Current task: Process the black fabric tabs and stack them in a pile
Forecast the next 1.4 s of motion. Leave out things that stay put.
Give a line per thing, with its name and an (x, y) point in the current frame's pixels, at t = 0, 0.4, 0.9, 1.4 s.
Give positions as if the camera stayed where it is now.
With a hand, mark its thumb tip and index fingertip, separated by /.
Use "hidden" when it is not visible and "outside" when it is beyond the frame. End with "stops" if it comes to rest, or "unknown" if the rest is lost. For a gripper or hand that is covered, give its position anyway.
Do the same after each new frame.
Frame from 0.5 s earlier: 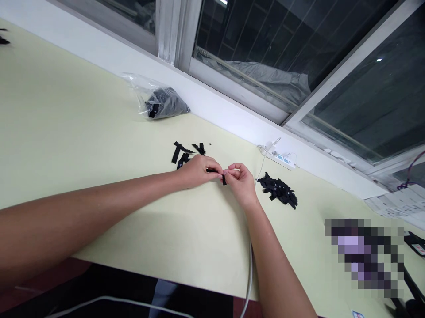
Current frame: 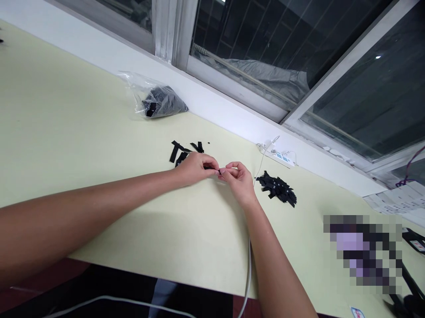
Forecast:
black fabric tab: (219, 171) (215, 171) (224, 167) (285, 187)
right hand: (222, 170)/(228, 168) (219, 173)/(227, 169) (236, 167)/(240, 166) (284, 188)/(286, 186)

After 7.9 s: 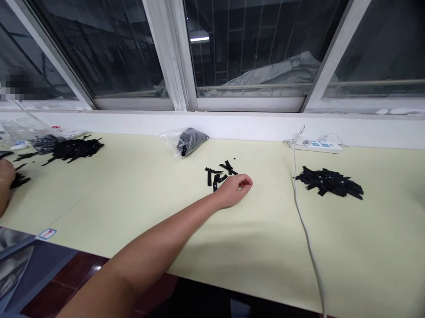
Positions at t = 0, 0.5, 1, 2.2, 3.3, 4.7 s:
black fabric tab: hidden hidden (234, 171) (240, 174) (245, 172) (252, 170)
left hand: (250, 186)/(252, 187) (215, 162)/(218, 161) (232, 172)/(237, 169) (245, 175)/(249, 174) (242, 173)/(241, 176) (245, 176)/(248, 166)

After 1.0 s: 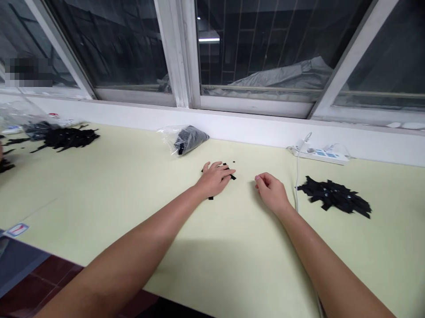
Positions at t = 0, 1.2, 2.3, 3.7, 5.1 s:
black fabric tab: (232, 177) (239, 180) (244, 179) (252, 177) (244, 184)
left hand: (229, 177)/(235, 174) (244, 182)/(248, 182) (240, 180)/(239, 183) (244, 184)/(247, 172) (240, 186)/(247, 189)
right hand: (256, 177)/(256, 184) (245, 179)/(238, 180) (249, 181)/(248, 180) (253, 177)/(264, 175) (243, 185)/(251, 182)

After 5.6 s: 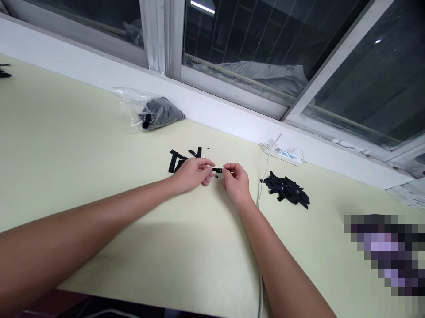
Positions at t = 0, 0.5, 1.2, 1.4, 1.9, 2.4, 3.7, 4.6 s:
right hand: (223, 170)/(223, 168) (227, 167)/(228, 165) (220, 172)/(222, 166) (219, 172)/(222, 166) (219, 177)/(218, 172) (220, 179)/(218, 180) (218, 170)/(217, 168) (218, 171)/(216, 169)

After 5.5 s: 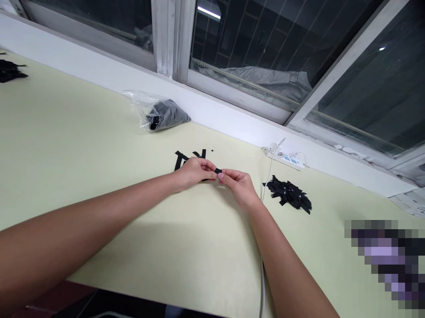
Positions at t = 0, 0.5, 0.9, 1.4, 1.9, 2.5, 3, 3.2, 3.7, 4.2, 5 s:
black fabric tab: hidden hidden hidden hidden hidden hidden hidden hidden (206, 165) (218, 174) (218, 180)
left hand: (219, 177)/(216, 171) (219, 175)/(218, 173) (220, 174)/(218, 176) (222, 175)/(219, 176) (221, 174)/(219, 173) (220, 171)/(218, 171) (217, 173)/(218, 173) (214, 167)/(214, 163) (209, 170)/(211, 168) (221, 178)/(219, 172) (220, 182)/(210, 187)
right hand: (219, 175)/(217, 173) (217, 177)/(217, 172) (220, 171)/(220, 174) (221, 171)/(222, 174) (223, 172)/(223, 173) (299, 188)/(305, 186) (243, 168)/(245, 176) (244, 169)/(247, 178) (241, 171)/(243, 179) (219, 180)/(219, 178) (219, 180)/(221, 183)

